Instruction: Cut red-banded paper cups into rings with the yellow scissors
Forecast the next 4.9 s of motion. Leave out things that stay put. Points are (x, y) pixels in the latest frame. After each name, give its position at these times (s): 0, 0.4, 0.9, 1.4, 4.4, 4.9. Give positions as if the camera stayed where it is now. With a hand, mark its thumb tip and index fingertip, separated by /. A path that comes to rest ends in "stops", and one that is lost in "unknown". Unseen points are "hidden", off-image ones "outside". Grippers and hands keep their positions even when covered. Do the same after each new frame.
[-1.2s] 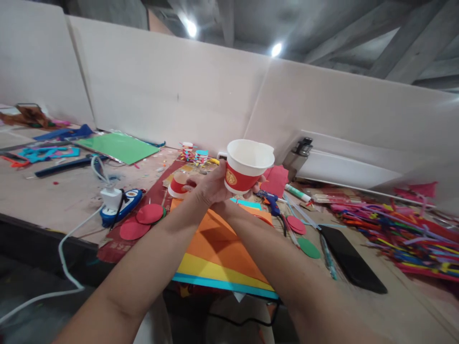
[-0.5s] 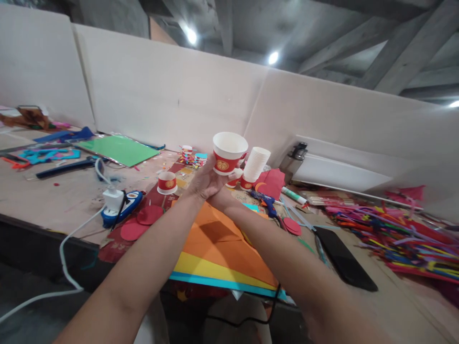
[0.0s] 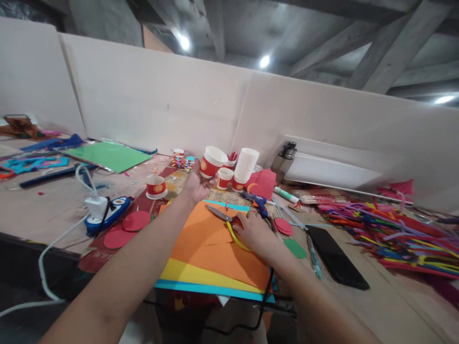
red-banded paper cup: (212, 162) (212, 157) (217, 158) (230, 165) stops
yellow-handled scissors: (230, 225) (236, 225) (246, 207) (245, 211) hidden hidden
left hand: (200, 155)/(213, 158) (202, 156)/(206, 159) (215, 167)/(207, 155) (227, 174)/(220, 165) (228, 179)/(218, 166) (228, 180)/(218, 166)
right hand: (237, 226)/(239, 222) (241, 227)/(237, 219) (243, 216)/(239, 197) (241, 215)/(237, 204) unknown

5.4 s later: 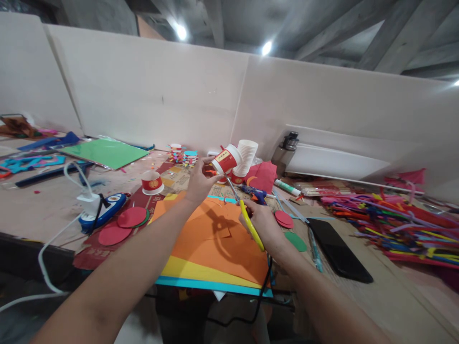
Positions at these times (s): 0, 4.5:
red-banded paper cup: (227, 160) (233, 172)
left hand: (225, 174)/(214, 160) (217, 162)/(225, 172)

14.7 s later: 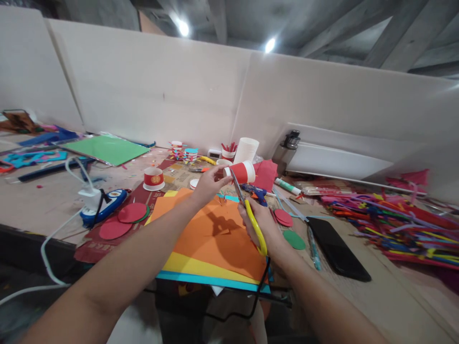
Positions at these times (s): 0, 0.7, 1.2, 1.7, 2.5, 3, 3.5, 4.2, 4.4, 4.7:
red-banded paper cup: (242, 173) (244, 172) (244, 173) (253, 178) hidden hidden hidden hidden hidden hidden
yellow-handled scissors: hidden (249, 207) (249, 207) (249, 206) (249, 196) (248, 197) (248, 199) stops
left hand: (234, 176)/(232, 167) (234, 175)/(233, 168) (235, 177)/(233, 168) (236, 183)/(232, 170) (225, 166)/(231, 169) (225, 166)/(233, 174) (223, 163)/(230, 174) (222, 161)/(230, 175) (218, 158)/(231, 173) (212, 155)/(230, 174)

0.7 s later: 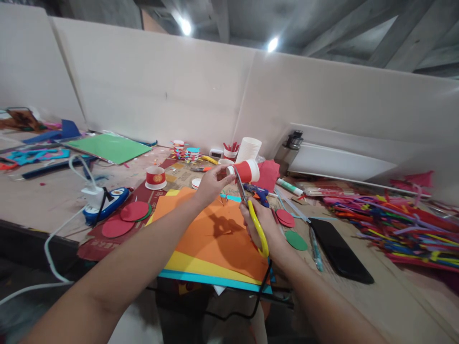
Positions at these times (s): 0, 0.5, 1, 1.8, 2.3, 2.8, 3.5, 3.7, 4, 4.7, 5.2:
red-banded paper cup: (246, 172) (246, 173) (255, 178) hidden hidden hidden hidden hidden hidden hidden hidden
yellow-handled scissors: (251, 207) (251, 207) (251, 206) (250, 196) (250, 197) (249, 199) (249, 199) (248, 199) (247, 201) (252, 201) (249, 198)
round white cup base: hidden hidden (232, 177) (231, 175) (231, 179) (229, 179) (229, 178) (227, 177) (223, 175) (225, 170) (229, 171)
left hand: (237, 175)/(235, 167) (237, 177)/(235, 168) (238, 183)/(234, 170) (227, 166)/(233, 169) (227, 166)/(235, 174) (225, 163)/(232, 174) (225, 161)/(232, 175) (221, 158)/(233, 172) (215, 154)/(232, 174) (218, 156)/(229, 167) (236, 180)/(226, 163)

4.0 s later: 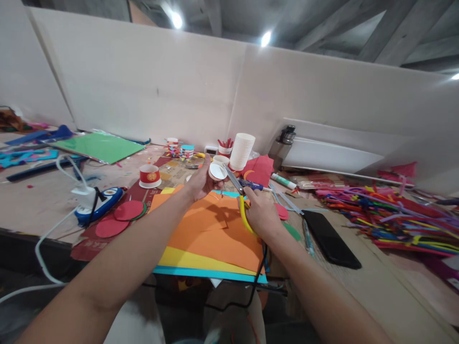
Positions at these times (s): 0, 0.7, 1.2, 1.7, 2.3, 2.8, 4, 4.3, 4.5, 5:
round white cup base: (218, 171) (219, 166) (224, 166) (226, 173) (226, 172) (227, 171) (227, 175) (226, 173) (227, 176) (224, 175)
left hand: (208, 151)/(226, 169) (212, 152)/(223, 163) (230, 176)/(220, 159) (238, 186)/(222, 164) (235, 184)/(222, 162) (233, 183)/(226, 164) (229, 183)/(231, 169) (225, 178)/(230, 171) (224, 181)/(231, 174) (217, 174)/(228, 173)

